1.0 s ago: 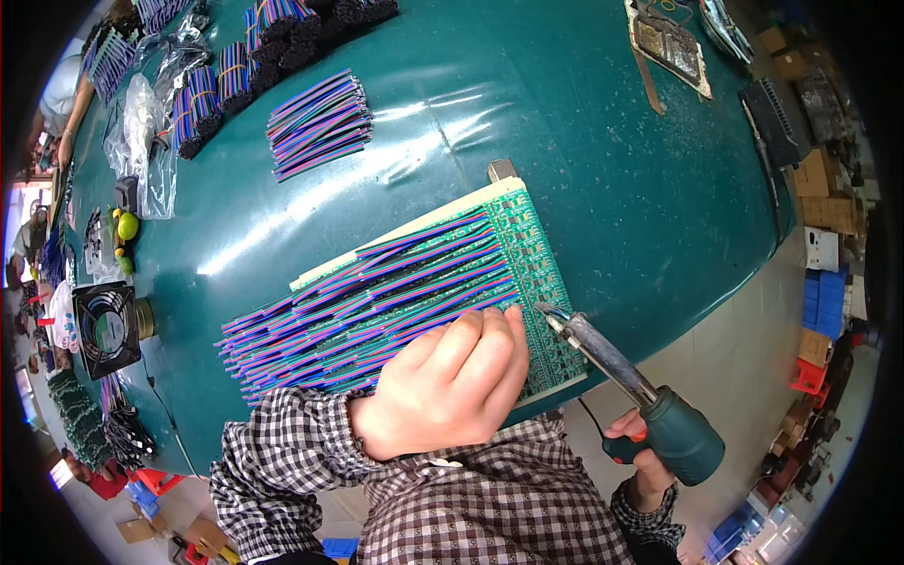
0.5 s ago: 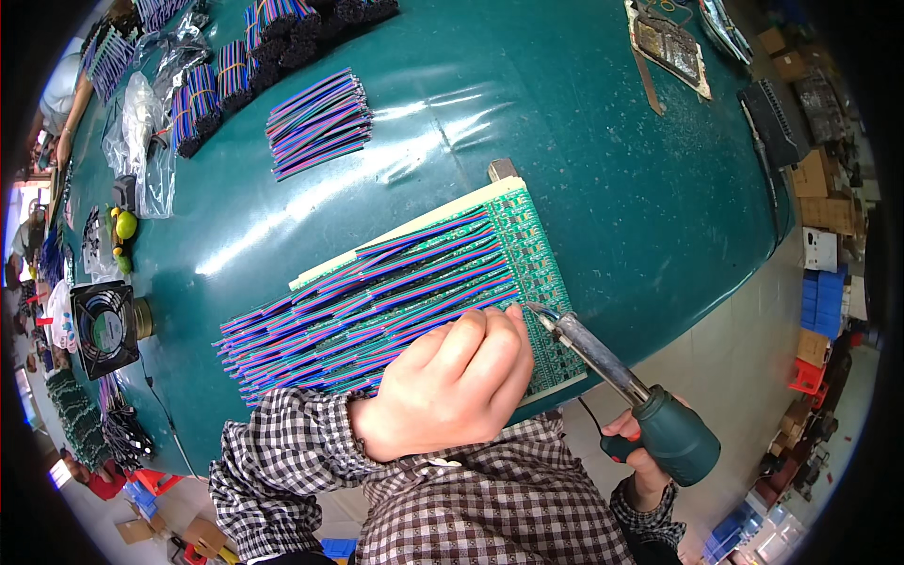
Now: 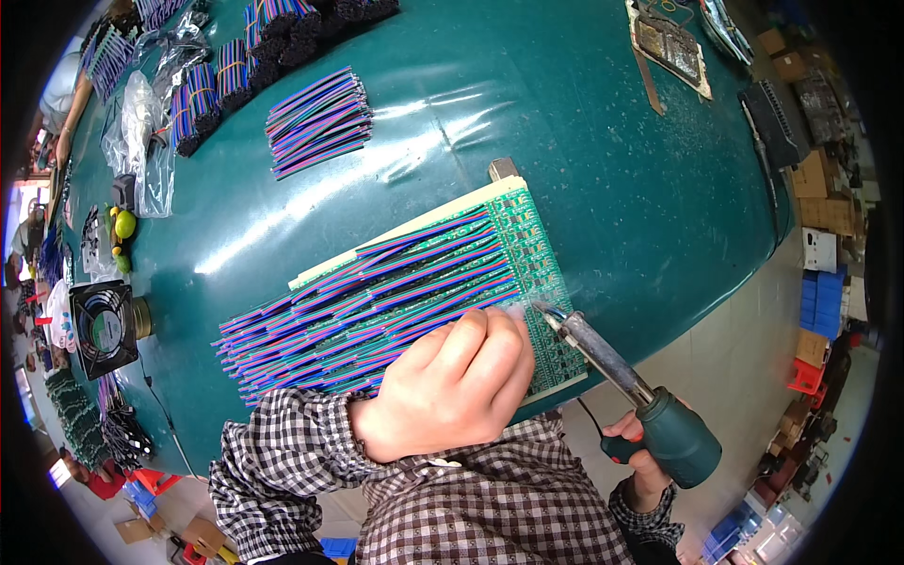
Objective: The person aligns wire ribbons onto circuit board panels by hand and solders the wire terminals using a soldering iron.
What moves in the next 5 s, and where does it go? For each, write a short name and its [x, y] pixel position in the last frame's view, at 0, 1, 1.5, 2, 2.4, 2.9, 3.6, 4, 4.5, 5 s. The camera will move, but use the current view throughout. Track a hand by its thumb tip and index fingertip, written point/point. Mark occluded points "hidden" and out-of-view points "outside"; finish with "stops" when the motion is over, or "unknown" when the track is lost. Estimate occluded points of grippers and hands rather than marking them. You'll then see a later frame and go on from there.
green soldering gun: [651, 408] [652, 408] [647, 408] [652, 408] [689, 360] [717, 303] [708, 311] [709, 323] [695, 361] [665, 403]
multicolored wire ribbon: hidden hidden hidden hidden hidden hidden [327, 164] [434, 302] [450, 325] [449, 325]
right hand: [632, 460]/[624, 419] [621, 464]/[621, 425] [624, 461]/[618, 426] [619, 462]/[618, 433] [681, 425]/[652, 379] [725, 347]/[690, 309] [712, 362]/[677, 323] [712, 376]/[673, 330] [698, 412]/[670, 358] [655, 458]/[636, 421]

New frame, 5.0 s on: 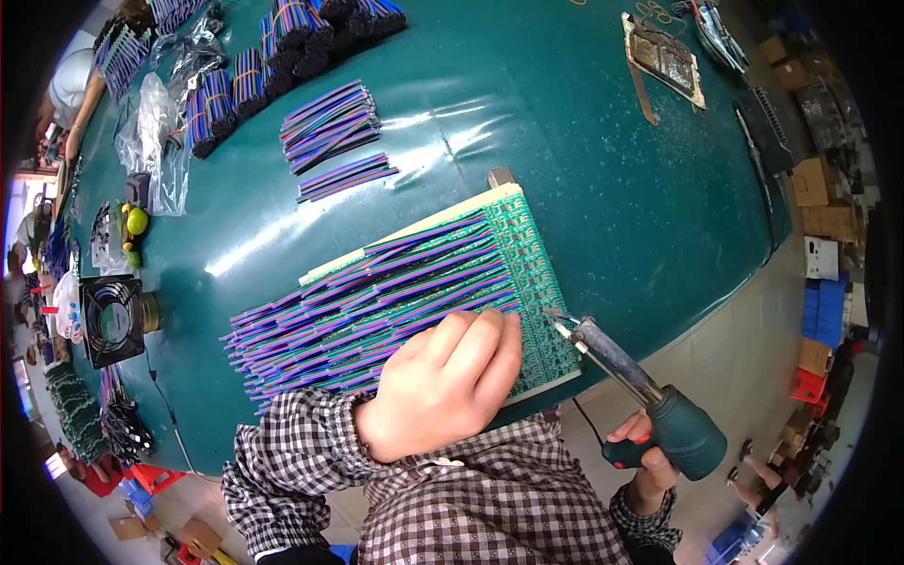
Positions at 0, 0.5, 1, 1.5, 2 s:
right hand: [650, 457]/[632, 423] [648, 452]/[633, 423] [620, 459]/[629, 414] stops

